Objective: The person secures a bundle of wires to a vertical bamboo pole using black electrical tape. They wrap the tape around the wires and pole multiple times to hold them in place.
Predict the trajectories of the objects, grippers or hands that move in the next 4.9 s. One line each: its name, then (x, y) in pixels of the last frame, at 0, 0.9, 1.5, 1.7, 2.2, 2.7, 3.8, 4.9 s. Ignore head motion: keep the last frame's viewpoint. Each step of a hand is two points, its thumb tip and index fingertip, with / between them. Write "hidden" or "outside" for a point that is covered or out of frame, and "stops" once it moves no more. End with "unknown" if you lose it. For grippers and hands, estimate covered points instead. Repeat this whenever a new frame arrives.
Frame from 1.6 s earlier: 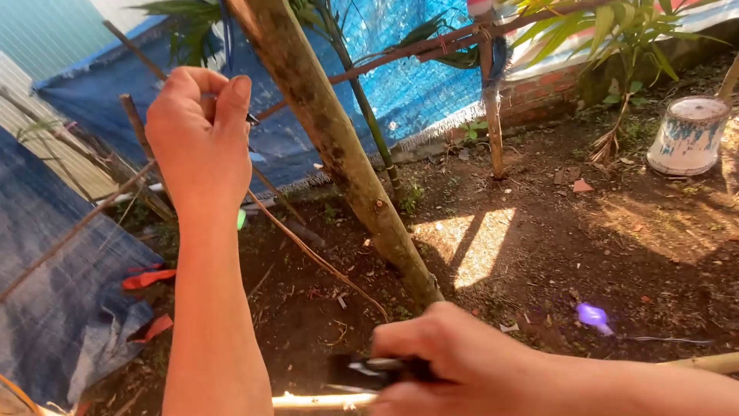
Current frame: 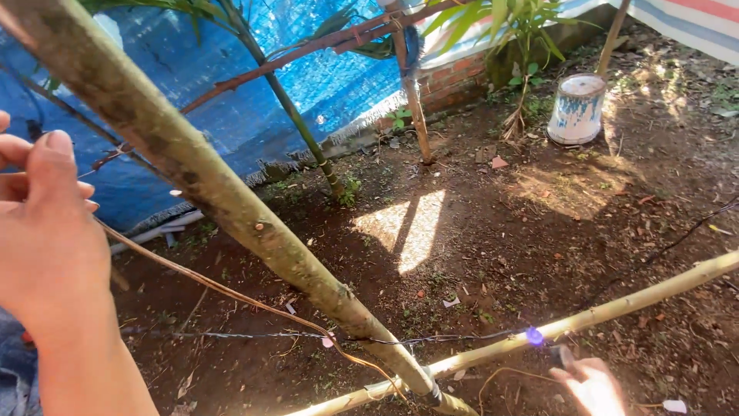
black electrical tape roll: (555, 356) (525, 252) outside outside outside outside outside outside
black-handled cutting tool: hidden (561, 275) (244, 53) (240, 47) (220, 21) outside outside outside
spliced brown and blue wires: (102, 225) (117, 141) (74, 151) (74, 142) (62, 144) (36, 170) outside outside
left hand: (47, 139)/(20, 127) (122, 158)/(49, 108) (64, 170)/(73, 137) (78, 163)/(91, 142) (88, 167)/(79, 166) (33, 169)/(65, 157) outside/(17, 186) outside
right hand: (559, 364)/(576, 373) (555, 246)/(526, 238) (83, 117)/(34, 112) (73, 106)/(52, 97) (75, 104)/(16, 98) (84, 119)/(52, 128) outside outside

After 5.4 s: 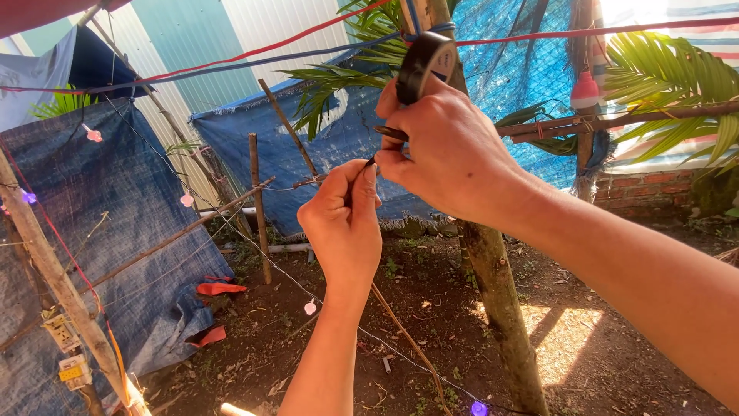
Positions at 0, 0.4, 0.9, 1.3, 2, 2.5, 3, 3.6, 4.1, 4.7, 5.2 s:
black electrical tape roll: (425, 68) (452, 84) (399, 161) (429, 94) (362, 96) (332, 126) (488, 215) (499, 390) (540, 148) outside outside
black-handled cutting tool: (393, 134) (409, 147) (496, 68) (509, 96) (502, 82) (465, 69) (612, 190) (582, 401) (673, 194) outside outside
spliced brown and blue wires: (371, 163) (377, 164) (362, 256) (369, 158) (379, 170) (364, 190) (402, 195) (405, 192) (399, 184) (393, 185) (401, 185)
string of flower lights: (478, 404) (478, 404) (478, 404) (478, 404) (478, 404) (478, 404) (478, 404) (421, 378) (488, 240) (485, 23) (477, 57)
left hand: (368, 172)/(376, 172) (369, 174)/(380, 178) (370, 176)/(377, 182) (363, 175)/(376, 166) (363, 182)/(370, 174) (364, 180)/(377, 198) (402, 242)/(402, 209) (401, 261)/(410, 233) (388, 256)/(400, 232) (383, 254)/(394, 231) (394, 255)/(406, 229)
right hand: (388, 152)/(394, 148) (390, 161)/(401, 167) (382, 153)/(371, 148) (403, 137)/(386, 131) (411, 154)/(405, 155) (387, 176)/(391, 171) (462, 233)/(458, 219) (511, 398)/(508, 395) (505, 207)/(511, 206) outside (507, 34)/(512, 20)

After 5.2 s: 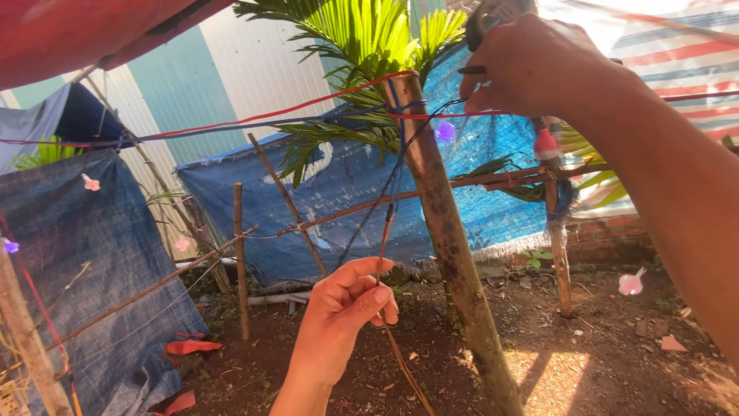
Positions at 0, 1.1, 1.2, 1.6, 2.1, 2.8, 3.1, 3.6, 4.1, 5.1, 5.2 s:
black electrical tape roll: (497, 20) outside outside outside (671, 269) (722, 240) outside outside outside (711, 191) outside
black-handled cutting tool: (473, 70) outside outside outside outside (688, 294) (702, 303) outside outside outside (681, 211)
spliced brown and blue wires: (387, 225) (398, 233) (399, 230) (404, 229) (415, 234) stops
string of flower lights: (446, 121) (631, 290) (617, 291) (600, 304) (588, 296) (647, 298) (654, 319) (687, 292) (680, 325) (640, 228) (653, 197)
left hand: (383, 289)/(392, 265) (402, 250)/(389, 222) (405, 247)/(396, 227) (415, 249)/(398, 226) (420, 259)/(403, 233) (543, 244)/(588, 216) (627, 291)/(607, 272) (686, 308)/(717, 284) (703, 286)/outside (474, 233)/(477, 217) (474, 228)/(475, 209)
right hand: (468, 104)/(471, 94) outside outside outside (651, 327)/(654, 316) (675, 303)/(666, 289) (692, 312)/(681, 291) outside outside (664, 231)/(660, 232) (684, 189)/(674, 194)

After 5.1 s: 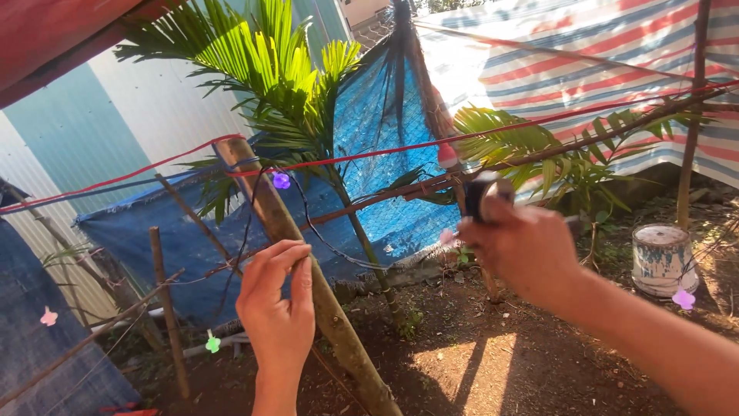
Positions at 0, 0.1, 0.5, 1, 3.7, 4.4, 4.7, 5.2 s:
black electrical tape roll: (488, 199) (492, 165) (472, 45) (457, 87) hidden (341, 250) (294, 213) (295, 201)
black-handled cutting tool: (572, 225) (468, 218) (562, 96) (565, 114) hidden hidden (374, 240) (371, 240)
spliced brown and blue wires: (326, 364) (326, 364) (326, 364) (326, 364) (326, 364) (239, 264) (223, 266) (219, 264)
string of flower lights: (447, 235) (445, 210) (432, 117) (428, 158) (356, 180) stops
left hand: (307, 262)/(309, 248) (310, 258)/(309, 240) (295, 223)/(296, 212) (186, 257)/(187, 246) (279, 317)/(270, 293) (273, 262)/(277, 250) (269, 262)/(273, 249) (269, 259)/(266, 245)
right hand: (466, 234)/(463, 235) (466, 200)/(462, 205) (451, 103)/(452, 110) (441, 140)/(438, 148) unknown

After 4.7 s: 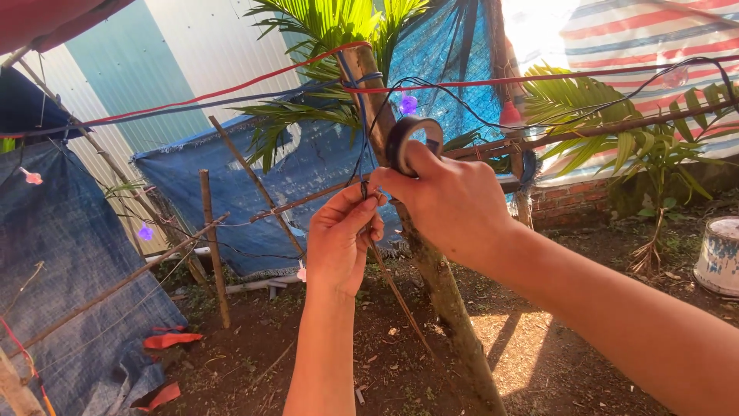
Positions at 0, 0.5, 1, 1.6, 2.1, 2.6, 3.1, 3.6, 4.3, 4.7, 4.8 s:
black electrical tape roll: (415, 147) (414, 134) (426, 125) (418, 116) (400, 115) (431, 108) (434, 109) (414, 116) (416, 127) stops
black-handled cutting tool: (508, 185) (502, 185) (503, 166) (408, 163) (391, 171) (415, 153) (428, 147) (520, 131) (412, 157) (412, 162) (410, 162)
spliced brown and blue wires: (366, 191) (364, 188) (366, 181) (366, 175) (355, 173) (368, 162) (371, 162) (360, 162) (369, 166) stops
left hand: (372, 201)/(376, 188) (374, 197)/(370, 182) (378, 191)/(361, 186) (383, 184)/(362, 180) (366, 173)/(373, 168) (381, 162)/(386, 158) (385, 169)/(385, 152) (379, 167)/(379, 168) (378, 169)/(380, 152) (382, 177)/(384, 153) (383, 176)/(385, 155)
right hand: (405, 195)/(384, 180) (388, 188)/(382, 178) (389, 182)/(384, 169) (386, 178)/(383, 167) (369, 178)/(381, 177) (394, 158)/(396, 158) (400, 152)/(401, 161) (414, 157)/(387, 157) (390, 164)/(398, 178) (396, 163)/(394, 176) (396, 165)/(394, 176)

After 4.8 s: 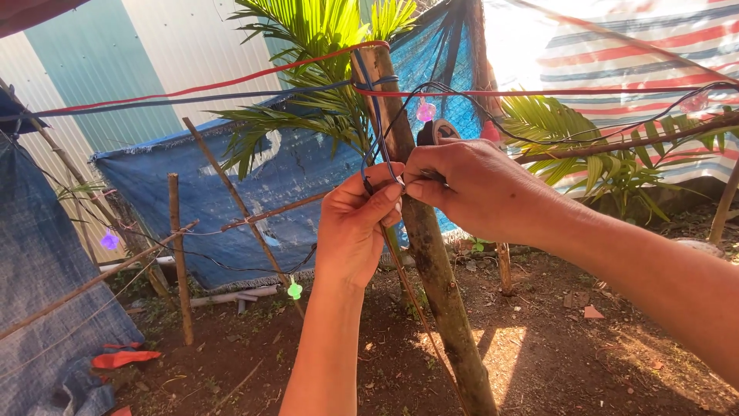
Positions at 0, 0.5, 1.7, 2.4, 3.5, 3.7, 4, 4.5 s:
black electrical tape roll: (438, 134) (435, 131) (434, 146) (453, 127) (443, 149) (412, 179) (429, 139) (461, 126)
black-handled cutting tool: (430, 176) (429, 173) (429, 181) (553, 182) (557, 149) (539, 140) (533, 164) (572, 145)
spliced brown and blue wires: (388, 179) (386, 181) (388, 185) (388, 187) (387, 184) (371, 183) (383, 182) (378, 184)
right hand: (415, 178)/(411, 190) (413, 176)/(404, 185) (412, 194)/(414, 204) (411, 198)/(422, 177) (428, 180)/(415, 176) (423, 188)/(432, 199) (417, 191)/(418, 190) (438, 180)/(431, 168)

